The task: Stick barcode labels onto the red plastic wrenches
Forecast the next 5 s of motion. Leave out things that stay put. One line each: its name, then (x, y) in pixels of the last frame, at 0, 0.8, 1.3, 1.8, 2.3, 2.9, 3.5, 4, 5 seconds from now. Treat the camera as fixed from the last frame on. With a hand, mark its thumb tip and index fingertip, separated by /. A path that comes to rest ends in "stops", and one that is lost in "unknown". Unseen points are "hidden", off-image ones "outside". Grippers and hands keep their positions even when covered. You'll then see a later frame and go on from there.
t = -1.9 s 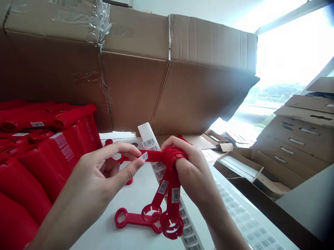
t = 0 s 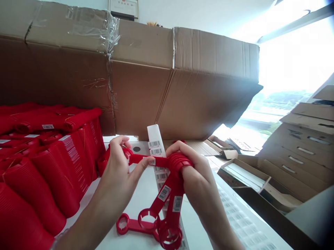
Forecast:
bunch of red plastic wrenches: (170, 186) (176, 176) (162, 187) (156, 185) (157, 182) (171, 178) (170, 187) stops
strip of barcode labels: (163, 182) (177, 180) (165, 190) (160, 188) (165, 187) (170, 185) stops
barcode label: (151, 160) (163, 168) (145, 182) (141, 177) (146, 175) (161, 182) (161, 188) stops
barcode label: (154, 144) (166, 137) (145, 152) (143, 151) (134, 139) (125, 131) (132, 141) (153, 172) (153, 171)
barcode label: hidden (168, 145) (148, 160) (146, 158) (136, 148) (134, 157) (133, 166) (140, 215) (140, 210)
left hand: (152, 152)/(132, 143) (137, 156)/(129, 148) (144, 150)/(139, 153) (142, 149)/(140, 154) (134, 140)/(127, 142) (129, 154)/(122, 136) (132, 151)/(123, 147) (154, 174)/(150, 178) (152, 164)/(147, 175)
right hand: (176, 165)/(169, 166) (182, 155)/(178, 153) (170, 166)/(163, 170) (167, 171)/(156, 169) (170, 165)/(161, 163) (178, 163)/(172, 156) (180, 166)/(168, 162) stops

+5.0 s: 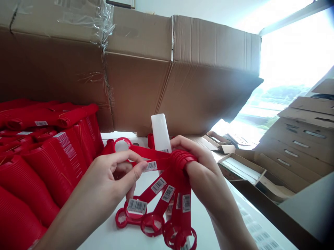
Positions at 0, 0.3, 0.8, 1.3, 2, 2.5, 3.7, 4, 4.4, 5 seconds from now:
bunch of red plastic wrenches: (169, 183) (164, 183) (164, 176) (167, 174) (166, 181) (165, 189) (164, 191) (163, 192) (157, 186) (170, 172)
strip of barcode labels: (169, 181) (164, 180) (164, 180) (165, 180) (166, 182) (162, 183) (159, 181) (156, 176) (153, 175) (166, 166)
barcode label: (158, 185) (153, 182) (155, 175) (160, 174) (158, 181) (156, 190) (154, 192) (153, 193) (149, 188) hidden
barcode label: (150, 166) (149, 161) (150, 157) (152, 159) (154, 177) (151, 185) (150, 187) (148, 188) hidden hidden
barcode label: (137, 206) (141, 186) (98, 113) (133, 132) (139, 166) (142, 162) (142, 162) (143, 160) (140, 158) hidden
left hand: (149, 160)/(145, 171) (148, 156)/(138, 169) (145, 147)/(106, 125) (139, 145)/(125, 127) (140, 149)/(129, 148) (140, 153)/(135, 146) (139, 153)/(134, 144) (139, 150)/(129, 141) (153, 150)/(129, 140) (175, 182)/(172, 181)
right hand: (178, 160)/(168, 157) (177, 164)/(165, 160) (176, 157)/(165, 152) (172, 155)/(166, 148) (173, 157)/(165, 156) (170, 162)/(163, 162) (169, 164)/(161, 163) (170, 164)/(162, 164) (167, 161)/(160, 159) (175, 151)/(169, 147)

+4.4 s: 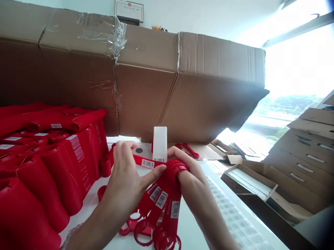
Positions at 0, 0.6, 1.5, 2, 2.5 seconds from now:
bunch of red plastic wrenches: (164, 193) (175, 180) (177, 178) (174, 178) (167, 171)
strip of barcode labels: (159, 182) (172, 174) (164, 180) (165, 174) (159, 176)
left hand: (160, 157)/(137, 146) (181, 190)/(177, 190) (176, 180)/(175, 162) unknown
right hand: (174, 169)/(167, 166) (181, 159)/(175, 155) (174, 152)/(177, 153) (177, 153)/(178, 153) (175, 152)/(175, 147)

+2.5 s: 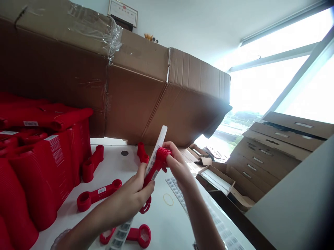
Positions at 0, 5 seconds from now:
strip of barcode labels: (146, 177) (127, 168)
left hand: (157, 176)/(156, 170) (134, 155)/(139, 159)
right hand: (161, 154)/(162, 150) (155, 237)/(143, 231)

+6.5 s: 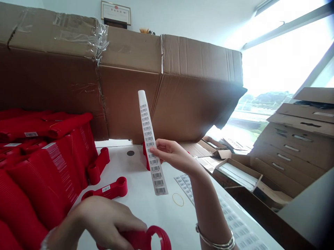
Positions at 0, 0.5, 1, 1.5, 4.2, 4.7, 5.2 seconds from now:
bunch of red plastic wrenches: (137, 240) (98, 151) (83, 149) (71, 146) (114, 171) (123, 170) (117, 184)
strip of barcode labels: (152, 146) (130, 161) (119, 166) (120, 171) (130, 142) (141, 154) (135, 163)
barcode label: hidden hidden hidden hidden (123, 115) (132, 116) (120, 114)
barcode label: hidden hidden hidden hidden (124, 120) (133, 120) (122, 120)
barcode label: hidden hidden hidden hidden (126, 125) (134, 125) (124, 126)
barcode label: hidden hidden hidden hidden (127, 130) (135, 130) (125, 133)
left hand: outside/(124, 247) (117, 141)/(113, 146) (109, 141)/(100, 149) (100, 138)/(86, 150) unknown
right hand: (149, 147)/(149, 154) (129, 171)/(137, 173) (113, 170)/(117, 173) (118, 180)/(120, 177) (126, 153)/(130, 146) (133, 152)/(137, 145) (125, 166)/(129, 152)

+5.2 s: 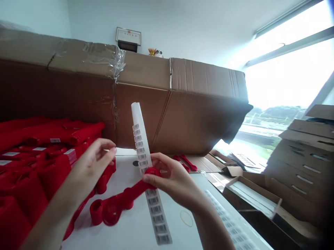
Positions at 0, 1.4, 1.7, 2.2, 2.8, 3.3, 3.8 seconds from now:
bunch of red plastic wrenches: (133, 193) (134, 185) (142, 169) (152, 165) (153, 165) (147, 161) (137, 160)
strip of barcode labels: (148, 174) (138, 169) (157, 158) (168, 146) (168, 144) (164, 144) (162, 143)
barcode label: (136, 127) (116, 145) (137, 157) (148, 167) (147, 166) (144, 162) (138, 160)
barcode label: (137, 133) (119, 150) (136, 178) (150, 198) (149, 199) (142, 183) hidden
barcode label: (138, 138) (120, 156) (131, 200) (147, 210) (147, 210) (138, 194) hidden
barcode label: (139, 144) (123, 165) (124, 218) (144, 220) (144, 220) (135, 203) hidden
left hand: (119, 144)/(116, 146) (114, 143)/(112, 146) (133, 157)/(129, 165) (147, 162)/(142, 173) (145, 162)/(141, 175) (142, 155)/(125, 167) (136, 157)/(112, 148)
right hand: (140, 176)/(141, 163) (138, 172)/(137, 168) (151, 156)/(153, 152) (162, 152)/(165, 146) (162, 152)/(165, 147) (158, 150)/(162, 146) (156, 150)/(160, 145)

